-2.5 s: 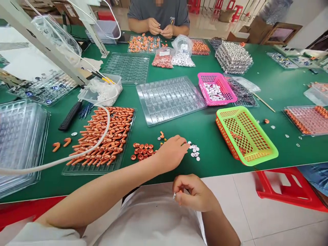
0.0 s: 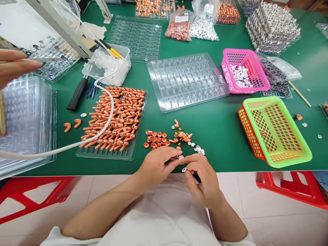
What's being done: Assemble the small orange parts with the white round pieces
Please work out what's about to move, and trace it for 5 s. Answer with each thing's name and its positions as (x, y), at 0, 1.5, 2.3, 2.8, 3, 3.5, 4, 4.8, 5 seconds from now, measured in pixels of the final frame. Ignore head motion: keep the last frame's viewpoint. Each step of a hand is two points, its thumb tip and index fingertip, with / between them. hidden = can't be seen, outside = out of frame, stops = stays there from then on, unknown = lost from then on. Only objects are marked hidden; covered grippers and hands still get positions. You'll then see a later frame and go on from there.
small white round piece: (184, 169) (187, 164) (186, 161) (185, 159) (183, 162) (180, 170) (184, 169) (185, 164) (184, 169)
small round orange cap: hidden hidden hidden hidden hidden hidden hidden (185, 150) (183, 156)
left hand: (180, 159)/(182, 155) (185, 168)/(191, 164) (184, 166)/(186, 165) (182, 163)/(184, 166) (184, 166)/(187, 166) (176, 173)/(179, 167) (167, 141)/(169, 143) (185, 153)/(189, 148) (185, 161)/(188, 155)
right hand: (189, 173)/(186, 175) (189, 164)/(192, 168) (188, 171)/(187, 165) (187, 168)/(188, 160) (185, 173)/(187, 156) (185, 174)/(181, 175) (188, 171)/(186, 173) (189, 169)/(185, 168) (190, 172)/(185, 172)

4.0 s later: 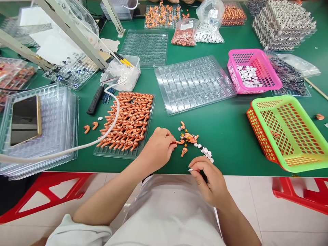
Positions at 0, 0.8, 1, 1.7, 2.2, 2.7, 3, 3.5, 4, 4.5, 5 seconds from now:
small curved orange part: hidden hidden hidden (197, 171) hidden hidden hidden (193, 171) (193, 170) (193, 170) (194, 160)
small white round piece: (190, 170) (192, 165) (191, 170) (193, 162) (192, 164) hidden hidden hidden hidden hidden hidden
small round orange cap: hidden (192, 150) (189, 156) (191, 161) hidden hidden hidden hidden hidden hidden (191, 159)
left hand: (174, 142)/(176, 144) (191, 153)/(195, 149) (191, 162)/(195, 155) (192, 165)/(197, 162) (191, 166)/(197, 163) (189, 167)/(193, 165) (187, 167)/(192, 166) (189, 165)/(191, 161) (188, 165)/(192, 163) (187, 163)/(190, 163) (190, 159)/(192, 158)
right hand: (195, 172)/(193, 174) (196, 170)/(192, 168) (196, 173)/(192, 172) (196, 162)/(197, 165) (196, 164)/(198, 169) (192, 165)/(195, 170) (190, 165)/(194, 170) (192, 162)/(193, 163) (194, 163)/(193, 159) (193, 164)/(193, 160) (196, 162)/(195, 157)

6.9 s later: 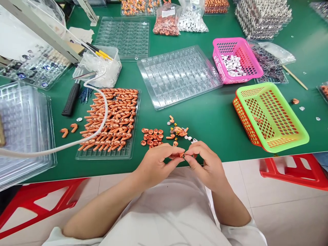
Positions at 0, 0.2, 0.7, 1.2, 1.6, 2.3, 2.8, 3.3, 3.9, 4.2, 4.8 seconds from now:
small curved orange part: (183, 155) (184, 158) (186, 165) (187, 152) (187, 149) (187, 151) (186, 151) (187, 152) hidden hidden hidden
left hand: (181, 158)/(185, 153) (182, 158)/(187, 155) (184, 162)/(189, 162) (184, 153)/(187, 148) (186, 154)/(186, 149) (185, 153)/(187, 149) (184, 154)/(188, 150) (184, 157)/(188, 151) (186, 156)/(188, 151) (185, 158)/(188, 152) (186, 161)/(190, 156)

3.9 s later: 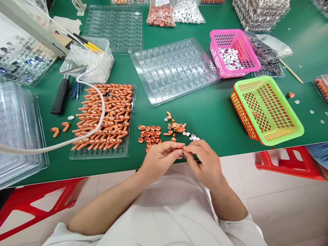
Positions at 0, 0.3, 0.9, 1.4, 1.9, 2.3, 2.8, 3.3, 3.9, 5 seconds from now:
small curved orange part: hidden hidden hidden (183, 150) (186, 147) (186, 147) (187, 147) (187, 147) (188, 145) (189, 155)
small round orange cap: hidden hidden hidden (180, 157) (183, 155) (184, 153) (184, 152) (185, 152) (188, 150) hidden
left hand: (185, 152)/(186, 147) (184, 154)/(186, 148) (185, 156)/(188, 152) (183, 151)/(184, 146) (185, 150)/(186, 145) (183, 150)/(185, 146) (182, 151)/(186, 147) (181, 150)/(186, 148) (183, 153)/(191, 147) (185, 158)/(193, 157)
right hand: (188, 154)/(183, 153) (187, 153)/(183, 154) (188, 153)/(187, 155) (183, 164)/(185, 154) (189, 157)/(185, 153) (188, 157)/(187, 152) (186, 159)/(185, 152) (187, 157)/(186, 151) (190, 155)/(188, 151) (192, 159)/(190, 152)

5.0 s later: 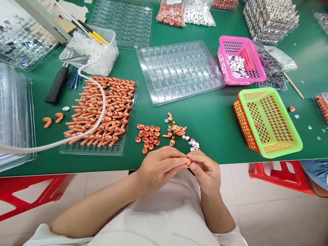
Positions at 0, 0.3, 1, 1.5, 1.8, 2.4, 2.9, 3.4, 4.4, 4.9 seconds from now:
small curved orange part: (188, 161) (188, 161) (187, 161) (186, 162) (186, 161) (187, 163) (186, 166) (184, 169) (185, 160) (185, 159)
left hand: (183, 164)/(192, 164) (183, 164)/(191, 164) (178, 164)/(190, 164) (176, 166)/(187, 164) (176, 166)/(187, 164) (180, 165)/(188, 159) (184, 172)/(179, 171) (186, 168)/(181, 166) (188, 163)/(184, 164) (188, 162)/(183, 165)
right hand: (190, 165)/(189, 158) (190, 165)/(189, 158) (188, 167)/(187, 159) (188, 167)/(187, 161) (186, 168)/(186, 160) (189, 167)/(188, 159) (190, 173)/(183, 168) (188, 170)/(182, 164) (190, 163)/(186, 157) (188, 163)/(185, 156)

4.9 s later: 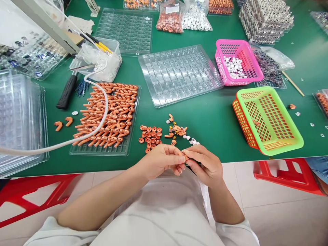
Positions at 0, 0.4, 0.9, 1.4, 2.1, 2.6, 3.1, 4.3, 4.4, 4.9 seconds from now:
left hand: (189, 159)/(184, 163) (188, 160)/(183, 163) (187, 159)/(184, 164) (186, 157)/(182, 161) (184, 160)/(185, 159) (183, 166)/(192, 163) (182, 167)/(193, 168) (182, 163)/(181, 160) (182, 162)/(180, 160) (181, 161)/(178, 158)
right hand: (189, 161)/(186, 154) (189, 162)/(187, 156) (189, 163)/(185, 158) (188, 162)/(184, 157) (189, 162)/(186, 156) (187, 164)/(187, 160) (189, 165)/(189, 161) (185, 165)/(182, 161) (183, 165)/(182, 161) (179, 166)/(178, 149)

